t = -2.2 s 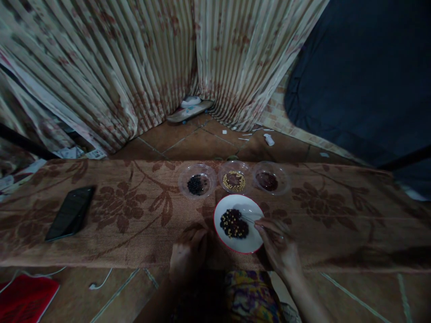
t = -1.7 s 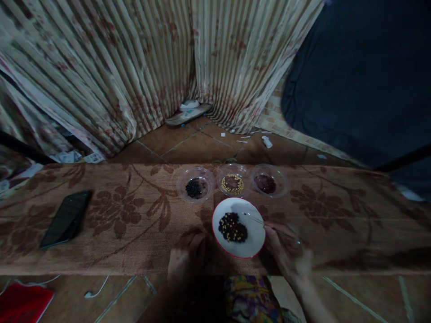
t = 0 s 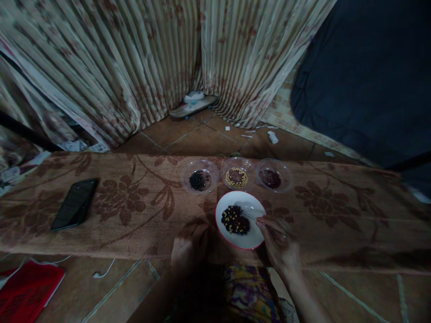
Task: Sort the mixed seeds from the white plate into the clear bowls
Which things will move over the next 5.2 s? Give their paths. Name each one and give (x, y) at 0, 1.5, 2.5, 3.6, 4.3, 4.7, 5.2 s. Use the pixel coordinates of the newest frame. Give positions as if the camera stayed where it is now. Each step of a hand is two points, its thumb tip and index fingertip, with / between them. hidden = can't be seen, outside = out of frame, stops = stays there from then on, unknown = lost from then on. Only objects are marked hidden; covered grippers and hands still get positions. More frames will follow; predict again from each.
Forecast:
pair of metal chopsticks: (263, 224) (267, 232) (251, 246) (275, 237) (273, 236) (270, 233) (277, 234)
right hand: (259, 224)/(256, 223) (262, 231)/(258, 230) (248, 244)/(241, 242) (272, 236)/(267, 235) (271, 235)/(265, 231) (265, 231)/(260, 228) (272, 233)/(268, 229)

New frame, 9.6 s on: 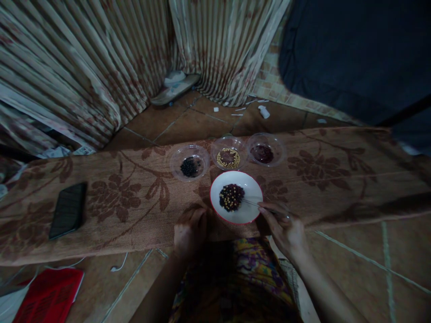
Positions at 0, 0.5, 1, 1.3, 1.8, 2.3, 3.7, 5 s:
pair of metal chopsticks: (265, 208) (265, 208) (272, 207) (307, 170) (288, 164) (272, 205) (265, 200) (262, 202)
right hand: (261, 208)/(256, 207) (262, 208)/(257, 207) (267, 207)/(263, 205) (296, 169)/(291, 170) (289, 164)/(285, 165) (269, 205)/(265, 203) (262, 202)/(259, 200) (258, 203)/(254, 201)

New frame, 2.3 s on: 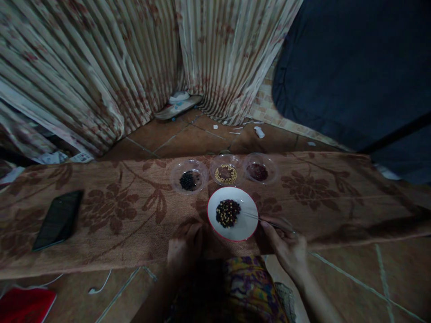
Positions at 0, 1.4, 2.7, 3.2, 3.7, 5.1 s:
pair of metal chopsticks: (267, 223) (261, 218) (258, 219) (268, 218) (290, 183) (260, 222)
right hand: (264, 222)/(261, 220) (258, 219)/(255, 217) (254, 220)/(250, 217) (265, 217)/(261, 215) (287, 182)/(284, 182) (256, 223)/(252, 222)

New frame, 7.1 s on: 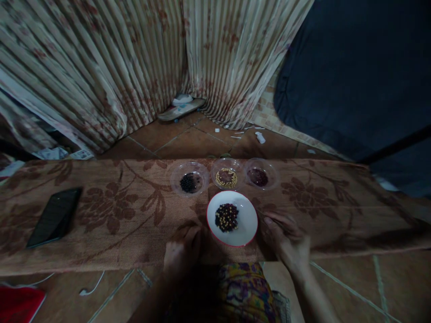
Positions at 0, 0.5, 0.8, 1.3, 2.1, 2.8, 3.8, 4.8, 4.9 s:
pair of metal chopsticks: (271, 225) (258, 226) (245, 231) (253, 234) (259, 223) (262, 221) (260, 215) (261, 235) (261, 235)
right hand: (269, 218)/(266, 215) (257, 227)/(253, 225) (242, 231)/(235, 229) (250, 232)/(247, 233) (255, 223)/(251, 222) (258, 222)/(253, 219) (253, 217)/(252, 215) (255, 236)/(252, 234) (255, 236)/(252, 234)

